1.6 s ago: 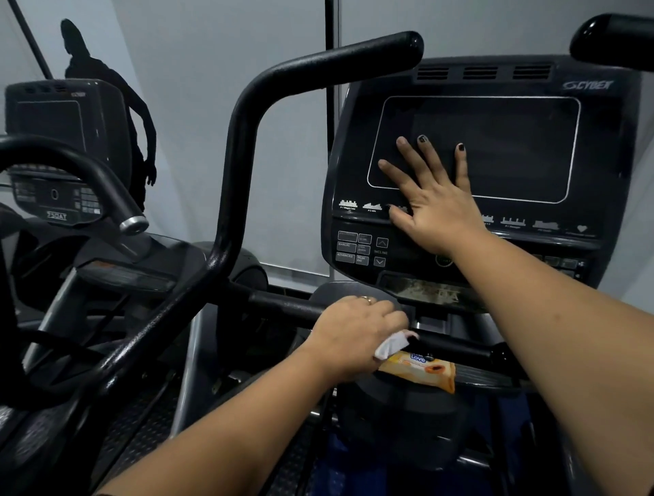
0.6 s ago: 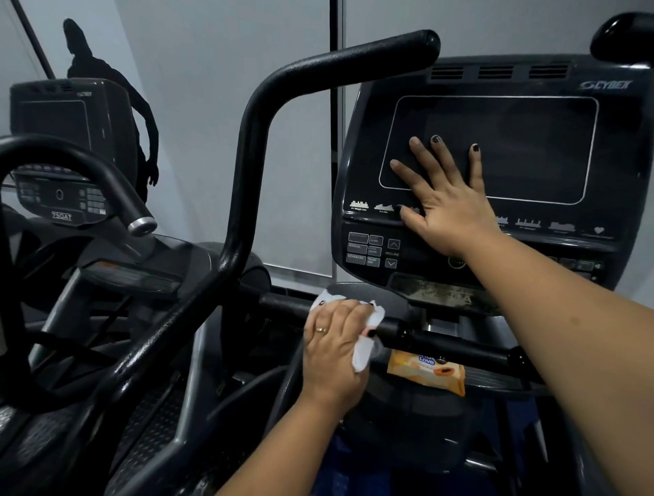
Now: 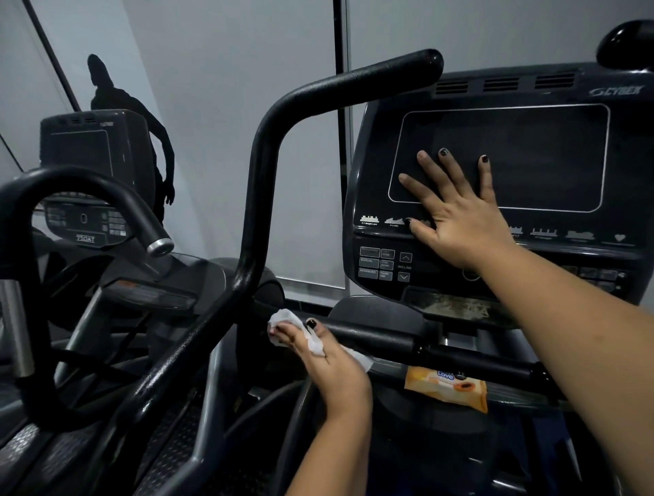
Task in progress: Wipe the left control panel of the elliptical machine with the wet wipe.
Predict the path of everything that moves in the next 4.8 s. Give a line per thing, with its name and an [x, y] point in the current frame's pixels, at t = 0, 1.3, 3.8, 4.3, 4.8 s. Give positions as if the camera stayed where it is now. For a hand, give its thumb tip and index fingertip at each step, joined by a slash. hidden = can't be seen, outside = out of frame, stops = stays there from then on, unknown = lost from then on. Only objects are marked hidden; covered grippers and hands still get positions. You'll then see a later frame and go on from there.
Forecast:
white wet wipe: [305, 335] [288, 363] hidden hidden [314, 314]
left hand: [314, 320]/[278, 321] [266, 323]/[280, 320] unknown

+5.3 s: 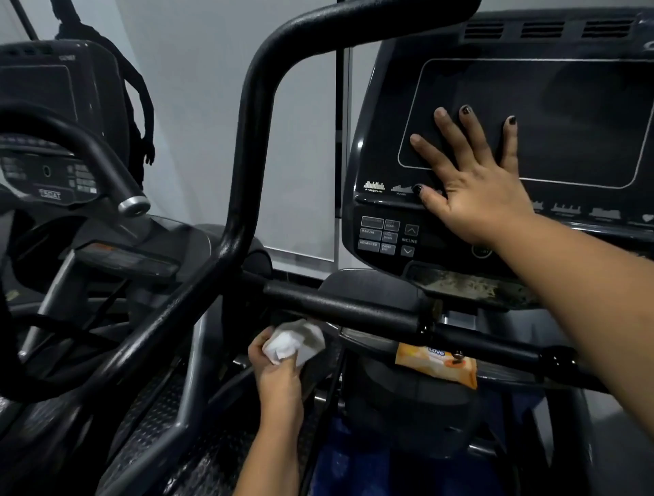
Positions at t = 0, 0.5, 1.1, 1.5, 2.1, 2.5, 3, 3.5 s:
white wet wipe: [294, 343] [313, 394] [362, 437] outside outside outside outside [361, 492]
left hand: [295, 346]/[273, 329] [325, 419]/[328, 393] [337, 443]/[341, 443] outside/[374, 490] [305, 474]/[330, 475] outside/[297, 466] outside [339, 457]/[339, 453]
right hand: [422, 185]/[419, 134] [335, 403]/[330, 348] [400, 406]/[390, 412] [399, 446]/[368, 448] outside/[360, 461] outside outside [407, 442]/[407, 440]

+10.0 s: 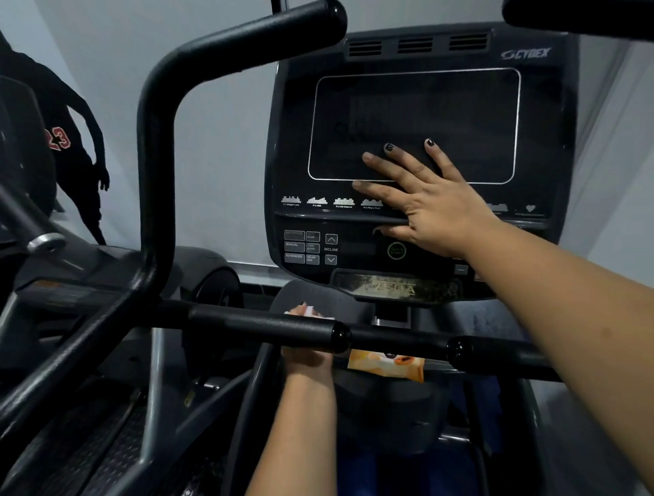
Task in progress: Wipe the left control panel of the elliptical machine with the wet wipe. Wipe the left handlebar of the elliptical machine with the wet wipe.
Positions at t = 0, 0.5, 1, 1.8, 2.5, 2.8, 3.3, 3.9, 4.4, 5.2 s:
white wet wipe: hidden hidden [242, 304] [186, 336] [215, 324] [280, 326] [251, 312] [220, 298] [255, 304] [317, 316]
right hand: [380, 225]/[360, 176] [380, 226]/[361, 175] [380, 226]/[361, 175] [381, 227]/[363, 174] [377, 227]/[361, 177] [380, 228]/[360, 177] [380, 226]/[361, 176] [380, 226]/[360, 176] [379, 226]/[361, 177] [376, 202]/[386, 138]

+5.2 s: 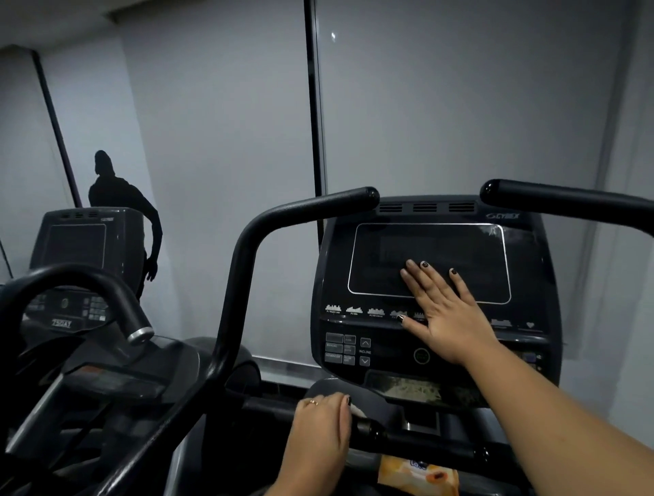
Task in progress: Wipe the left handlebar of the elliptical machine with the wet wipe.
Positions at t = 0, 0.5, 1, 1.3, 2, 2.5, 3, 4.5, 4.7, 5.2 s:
white wet wipe: [357, 411] [245, 211] [333, 213] [330, 217] [329, 215] [347, 203] [333, 214] [291, 214] [266, 230] [332, 205]
left hand: [346, 396]/[360, 422] [218, 225]/[229, 217] [343, 178]/[351, 187] [345, 215]/[348, 199] [344, 225]/[346, 213] [336, 208]/[338, 198] [354, 224]/[350, 216] [286, 217]/[283, 217] [289, 238]/[290, 229] [340, 218]/[327, 198]

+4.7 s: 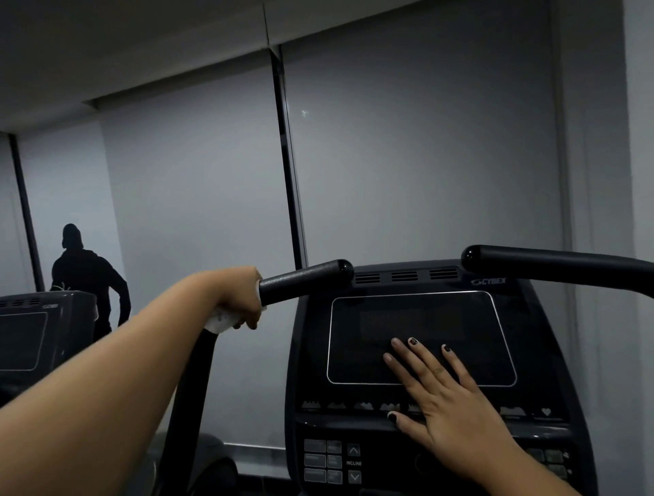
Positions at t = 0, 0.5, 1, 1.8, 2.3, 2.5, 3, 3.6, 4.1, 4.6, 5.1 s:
white wet wipe: [227, 316] [303, 281] [253, 309] [270, 292] [269, 290] [245, 297] [222, 321] [321, 280] [254, 296] [213, 327] [218, 322]
left hand: [255, 323]/[256, 311] [313, 295]/[297, 274] [287, 336]/[263, 286] [262, 296]/[263, 292] [256, 298]/[260, 294] [239, 300]/[235, 295] [215, 341]/[207, 306] [311, 291]/[312, 284] [261, 320]/[260, 307] [227, 336]/[221, 334] [224, 334]/[207, 323]
right hand: [394, 414]/[394, 354] [396, 410]/[394, 353] [377, 403]/[390, 358] [345, 407]/[354, 339] [349, 403]/[353, 338] stops

